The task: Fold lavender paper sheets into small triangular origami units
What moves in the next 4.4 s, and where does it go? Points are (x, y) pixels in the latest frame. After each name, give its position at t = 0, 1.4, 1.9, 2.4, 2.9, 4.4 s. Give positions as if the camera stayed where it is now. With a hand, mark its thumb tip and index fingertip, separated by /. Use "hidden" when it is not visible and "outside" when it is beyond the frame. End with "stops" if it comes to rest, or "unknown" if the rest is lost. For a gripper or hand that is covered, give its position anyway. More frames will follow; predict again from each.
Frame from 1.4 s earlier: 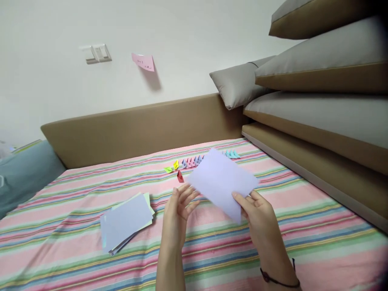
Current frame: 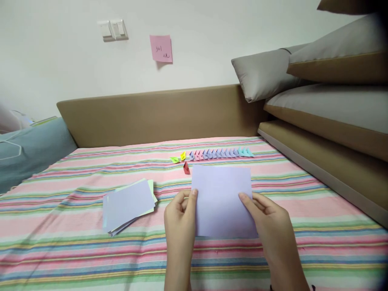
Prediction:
lavender paper sheet: (223, 201) (218, 200) (208, 204) (207, 208) (206, 207) (226, 221)
left hand: (199, 190)/(200, 199) (222, 192)/(221, 188) (209, 186)/(205, 188) (208, 188)/(207, 187) (210, 190)/(206, 187) (236, 204)/(229, 210)
right hand: (240, 194)/(239, 198) (223, 202)/(223, 194) (218, 208)/(217, 196) (219, 211)/(218, 203) (219, 212)/(218, 204) (240, 198)/(238, 199)

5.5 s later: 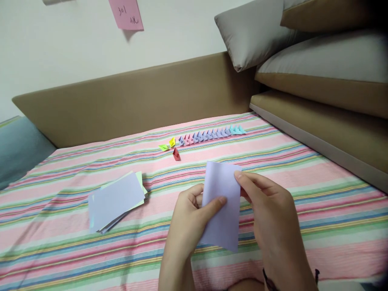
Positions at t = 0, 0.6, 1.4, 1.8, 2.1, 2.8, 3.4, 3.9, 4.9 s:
lavender paper sheet: (221, 205) (191, 183) (179, 188) (176, 189) (177, 189) (178, 188) (178, 188) (177, 188) outside
left hand: (228, 196)/(224, 196) (197, 176)/(190, 175) (179, 174)/(173, 176) (176, 176)/(171, 176) (176, 176)/(170, 177) (177, 176)/(172, 175) (177, 176)/(172, 176) (179, 177)/(173, 176) (138, 202)/(164, 197)
right hand: (237, 173)/(233, 175) (211, 188)/(211, 187) (203, 203)/(201, 193) (205, 193)/(202, 192) (206, 190)/(203, 192) (208, 191)/(205, 191) stops

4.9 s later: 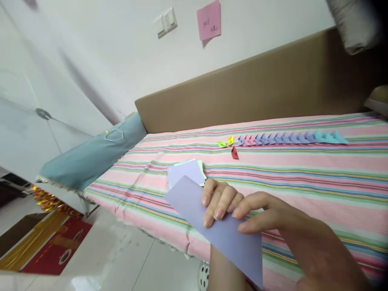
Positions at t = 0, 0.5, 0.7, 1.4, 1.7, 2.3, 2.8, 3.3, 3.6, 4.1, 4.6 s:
lavender paper sheet: (217, 229) (247, 193) (256, 189) (274, 192) (302, 196) (292, 196) (285, 194) (279, 195) (278, 197) (273, 200) (274, 200)
left hand: (213, 176)/(230, 180) (260, 195)/(249, 185) (272, 186)/(260, 180) (272, 188)/(260, 180) (255, 183)/(245, 177) (280, 189)/(263, 177) (272, 185)/(260, 172) (266, 177)/(247, 162) (265, 177)/(245, 161) (259, 173)/(239, 157) (251, 172)/(236, 156)
right hand: outside/(243, 235) (277, 201)/(263, 195) (277, 195)/(275, 191) (291, 190)/(286, 190) (322, 193)/(318, 195) (311, 191)/(305, 192) (304, 191)/(300, 193) (294, 189)/(291, 191) (295, 191)/(292, 195) (290, 194)/(290, 199) (295, 193)/(295, 198)

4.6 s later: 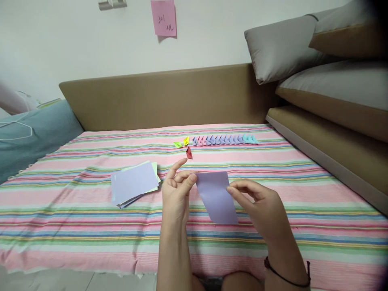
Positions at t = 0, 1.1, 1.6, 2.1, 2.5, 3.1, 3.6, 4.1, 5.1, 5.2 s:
lavender paper sheet: (215, 196) (203, 197) (209, 194) (218, 199) (218, 202) (218, 202) (199, 205) (204, 204) (216, 211) (218, 210)
left hand: (197, 174)/(185, 159) (207, 179)/(190, 162) (219, 198)/(219, 204) (223, 218)/(242, 225) (224, 219)/(240, 224) (219, 214)/(236, 217) (196, 171)/(189, 172) (200, 171)/(198, 172) (209, 184)/(202, 180) (212, 186)/(206, 182)
right hand: (229, 188)/(229, 192) (219, 187)/(216, 192) (229, 184)/(221, 185) (239, 186)/(231, 186) (239, 188)/(229, 187) (237, 188)/(227, 188) (209, 193)/(208, 197) (214, 191)/(213, 194) (218, 190)/(213, 188) (219, 187)/(214, 184)

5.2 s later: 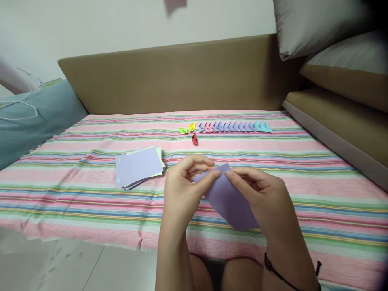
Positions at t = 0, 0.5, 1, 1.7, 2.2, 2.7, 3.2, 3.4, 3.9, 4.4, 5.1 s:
lavender paper sheet: (227, 197) (230, 200) (230, 202) (230, 200) (227, 201) (230, 193) (232, 193) (239, 198) (245, 215) (243, 212) (241, 210)
left hand: (222, 171)/(215, 167) (230, 166)/(222, 164) (226, 166)/(222, 163) (225, 166)/(221, 164) (230, 176)/(227, 173) (230, 170)/(223, 170) (225, 168)/(218, 172) (226, 180)/(222, 186) (228, 205)/(234, 202) (230, 205)/(230, 204) (226, 200)/(224, 189)
right hand: (228, 174)/(223, 171) (228, 175)/(227, 172) (228, 175)/(227, 171) (229, 174)/(225, 168) (228, 175)/(228, 175) (248, 162)/(247, 162) (243, 161)/(242, 161) (241, 170)/(239, 173) (245, 184)/(245, 187) stops

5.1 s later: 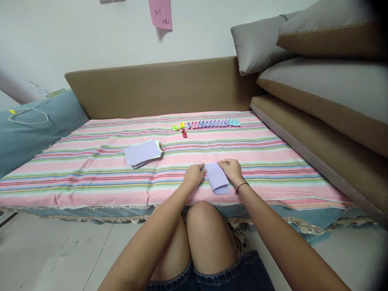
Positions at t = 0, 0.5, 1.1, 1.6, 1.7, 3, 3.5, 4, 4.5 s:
lavender paper sheet: (216, 178) (217, 177) (217, 178) (212, 170) (209, 168) stops
left hand: (205, 170)/(205, 165) (205, 163)/(204, 166) (206, 171)/(205, 166) (216, 172)/(213, 163) (213, 172)/(210, 163) (210, 176)/(215, 173) (206, 174)/(209, 168) (201, 175)/(209, 171) (201, 175)/(208, 170)
right hand: (218, 162)/(219, 164) (218, 162)/(219, 164) (217, 162)/(219, 164) (224, 154)/(223, 156) (224, 158)/(224, 160) (221, 169)/(217, 167) stops

